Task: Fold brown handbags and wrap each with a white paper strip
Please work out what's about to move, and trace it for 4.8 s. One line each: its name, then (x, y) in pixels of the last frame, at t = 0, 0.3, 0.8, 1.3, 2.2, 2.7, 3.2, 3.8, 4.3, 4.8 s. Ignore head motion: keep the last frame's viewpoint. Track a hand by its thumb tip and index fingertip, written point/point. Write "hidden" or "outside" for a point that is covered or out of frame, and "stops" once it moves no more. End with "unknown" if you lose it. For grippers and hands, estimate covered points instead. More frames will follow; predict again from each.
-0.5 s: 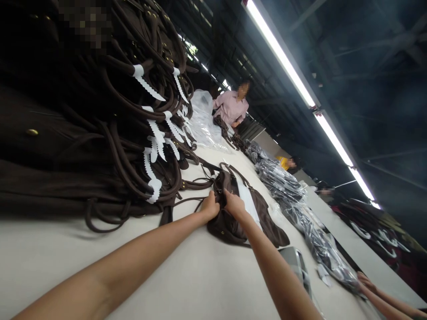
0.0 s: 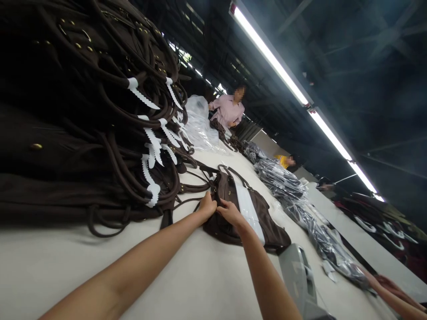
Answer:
left hand: (217, 198)/(214, 196) (218, 197)/(215, 196) (218, 196)/(215, 196) (211, 214)/(204, 202) (209, 217)/(209, 206) (210, 217)/(207, 212) (213, 211)/(206, 209) (211, 217)/(207, 204) stops
right hand: (216, 206)/(213, 201) (213, 220)/(223, 203) (226, 227)/(219, 206) (222, 223)/(228, 201) (220, 219)/(214, 216) (220, 220)/(210, 215) (207, 240)/(211, 212) (222, 179)/(224, 177) (224, 179)/(226, 176) (221, 178)/(220, 179)

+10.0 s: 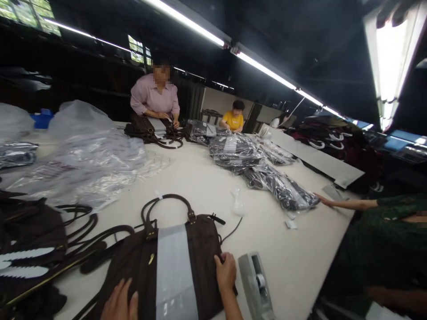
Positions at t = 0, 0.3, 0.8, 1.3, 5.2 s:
brown handbag with white paper strip: (170, 271) (174, 279) (186, 272) (184, 273) (184, 195)
right hand: (220, 256)/(219, 257) (222, 256)/(220, 253) (219, 268)/(216, 262) (229, 265)/(229, 261) (80, 317)/(100, 273)

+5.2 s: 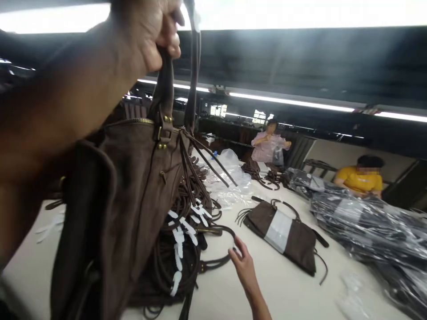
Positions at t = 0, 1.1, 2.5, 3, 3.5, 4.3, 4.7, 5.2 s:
brown handbag: (120, 213) outside (238, 315) outside outside outside outside outside
right hand: (232, 251)/(236, 239) outside outside outside outside outside outside outside

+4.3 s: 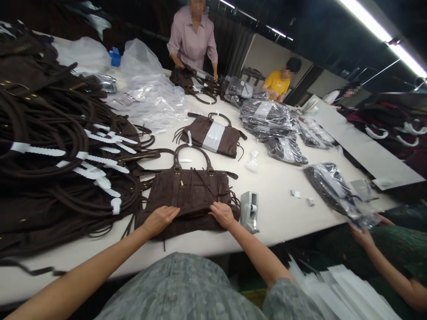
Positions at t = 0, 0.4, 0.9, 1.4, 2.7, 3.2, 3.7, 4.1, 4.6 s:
brown handbag: (189, 201) (190, 198) (191, 200) (188, 204) (209, 163) (188, 197) stops
left hand: (171, 215)/(180, 212) (160, 219)/(171, 215) (157, 234)/(171, 220) (172, 233)/(185, 227) (162, 133)/(178, 129) (151, 223)/(169, 214) (158, 221)/(176, 217) (157, 225)/(172, 212) (154, 202)/(154, 189)
right hand: (210, 212)/(213, 210) (221, 216)/(217, 209) (223, 222)/(216, 212) (226, 232)/(223, 216) (256, 153)/(253, 150) (220, 226)/(209, 214) (196, 212)/(195, 207) (196, 211)/(195, 201) (194, 209)/(197, 199)

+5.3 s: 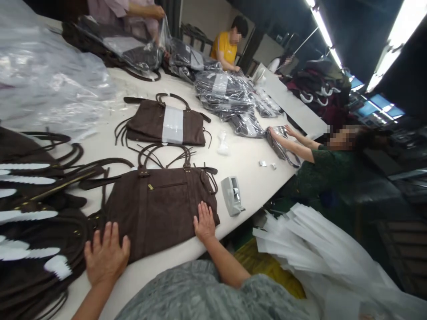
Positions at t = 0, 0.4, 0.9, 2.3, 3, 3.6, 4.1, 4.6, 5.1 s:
brown handbag: (162, 209) (162, 209) (162, 209) (170, 217) (179, 214) (173, 217) (175, 224) (171, 223) (170, 217)
left hand: (127, 239)/(115, 224) (136, 237)/(132, 219) (150, 229)/(147, 215) (158, 244)/(153, 234) unknown
right hand: (196, 218)/(200, 205) (198, 216)/(201, 205) (194, 216)/(200, 205) (217, 204)/(216, 202) (224, 207)/(221, 205) (210, 215)/(214, 206) (214, 206)/(211, 208) (208, 204)/(206, 203) (216, 202)/(215, 202)

